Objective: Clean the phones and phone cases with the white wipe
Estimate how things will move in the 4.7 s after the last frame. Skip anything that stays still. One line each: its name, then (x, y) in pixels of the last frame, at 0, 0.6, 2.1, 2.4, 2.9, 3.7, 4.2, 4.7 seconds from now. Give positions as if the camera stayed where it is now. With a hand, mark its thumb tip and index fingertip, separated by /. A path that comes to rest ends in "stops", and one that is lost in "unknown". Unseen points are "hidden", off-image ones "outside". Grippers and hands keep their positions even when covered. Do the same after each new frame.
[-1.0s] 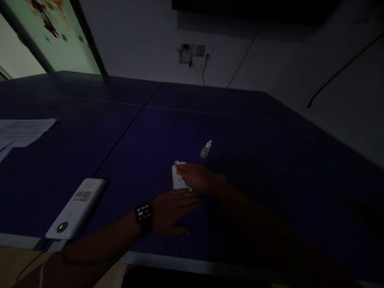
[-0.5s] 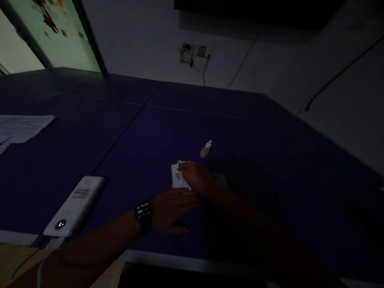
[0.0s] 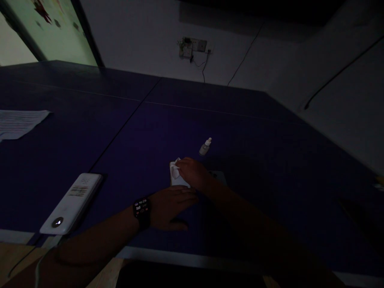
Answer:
phone case with patterned back and white interior: (179, 177) (178, 170) (177, 169) (177, 170) (176, 170) (175, 170) (177, 171) (178, 186)
white wipe: (176, 168) (185, 167) (187, 163) (164, 167) (182, 165) (171, 167) (184, 165) (180, 177)
left hand: (189, 233)/(201, 203) (168, 188)/(165, 177) (167, 182)/(163, 163) (166, 182)/(163, 164) (166, 182)/(164, 164) (166, 182)/(164, 164) (166, 183)/(165, 163) (168, 196)/(172, 171)
right hand: (179, 169)/(175, 170) (190, 171)/(190, 173) (191, 165)/(190, 168) (168, 168)/(166, 169) (186, 166)/(184, 169) (174, 169)/(173, 170) (188, 167)/(187, 169) (178, 189)/(178, 180)

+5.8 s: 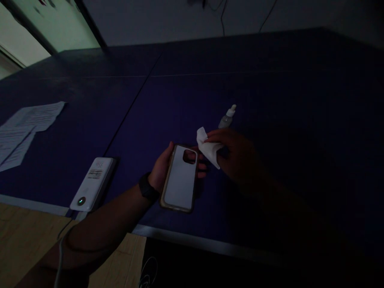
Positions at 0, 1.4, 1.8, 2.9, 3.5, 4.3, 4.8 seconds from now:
phone case with patterned back and white interior: (181, 178) hidden (182, 184) (176, 180) (201, 171) stops
white wipe: (208, 147) (192, 160) (187, 159) (243, 150) (239, 149) (239, 149) (231, 150)
right hand: (213, 150)/(203, 144) (188, 156)/(190, 158) (181, 155)/(184, 156) (245, 148)/(241, 148) (243, 151)/(236, 148) (245, 154)/(234, 145) (239, 159)/(225, 146)

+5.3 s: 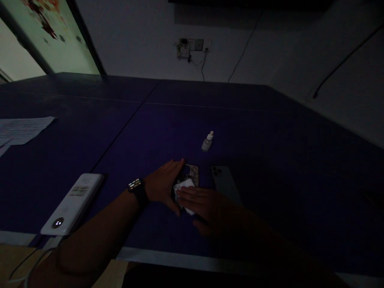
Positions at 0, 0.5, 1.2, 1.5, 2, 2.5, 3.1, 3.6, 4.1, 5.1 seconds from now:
white wipe: (185, 193) (182, 194) (191, 173) (187, 197) (193, 190) (192, 181) (189, 164) (190, 164) (209, 155) (192, 173)
left hand: (178, 219)/(187, 162) (179, 220)/(187, 161) (180, 218)/(188, 163) (182, 217)/(188, 163) (182, 218)/(189, 163) (182, 217)/(189, 163) (184, 213)/(190, 157) (184, 212)/(190, 158) (176, 214)/(189, 163) (170, 214)/(185, 163)
right hand: (194, 220)/(176, 201) (192, 215)/(173, 199) (200, 198)/(183, 180) (204, 217)/(183, 196) (202, 213)/(187, 189) (202, 210)/(187, 188) (190, 179)/(175, 163) (190, 179)/(179, 171) (214, 164)/(205, 158) (195, 193)/(183, 187)

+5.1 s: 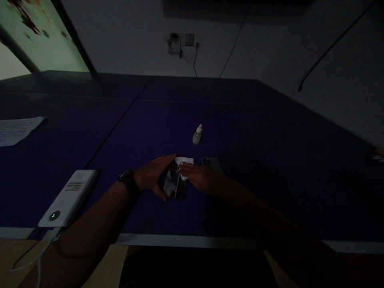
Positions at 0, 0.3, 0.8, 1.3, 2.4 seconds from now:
phone case with patterned back and white interior: (176, 179) (175, 173) (177, 163) (175, 164) (179, 163)
white wipe: (184, 166) (185, 169) (196, 153) (183, 168) (179, 171)
left hand: (163, 204)/(177, 156) (164, 197)/(178, 160) (160, 168)/(172, 165) (171, 163)/(179, 157) (171, 162)/(179, 157)
right hand: (187, 183)/(176, 179) (190, 183)/(177, 179) (201, 161)/(191, 156) (185, 177)/(178, 176) (182, 177)/(179, 180)

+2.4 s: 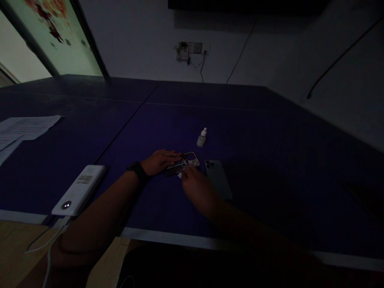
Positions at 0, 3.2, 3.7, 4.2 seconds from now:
phone case with patterned back and white interior: (182, 164) (193, 167) (192, 167) (190, 168)
white wipe: (182, 172) (200, 172) (201, 167) (217, 159)
left hand: (175, 163)/(183, 159) (189, 181)/(201, 158) unknown
right hand: (186, 177)/(182, 180) (206, 175)/(195, 168) (204, 175)/(194, 167) (219, 167)/(210, 160)

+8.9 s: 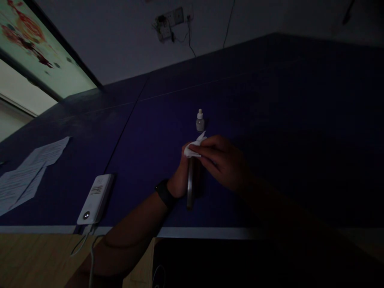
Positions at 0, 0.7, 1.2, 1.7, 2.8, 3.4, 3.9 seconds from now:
phone case with patterned back and white interior: (191, 178) (185, 174) (184, 166) stops
white wipe: (194, 147) (188, 166) (199, 161) (205, 146) (223, 145) (230, 133) (233, 128)
left hand: (182, 147)/(199, 144) (181, 145)/(191, 148) (189, 146)/(181, 142) (197, 151)/(184, 145) (260, 239)/(264, 203) (233, 178)/(223, 168) (240, 155)/(209, 145)
right hand: (199, 155)/(188, 149) (192, 173)/(182, 173) (198, 164)/(193, 163) (204, 145)/(203, 151) (226, 146)/(220, 144) (230, 135)/(227, 137) (233, 130)/(233, 135)

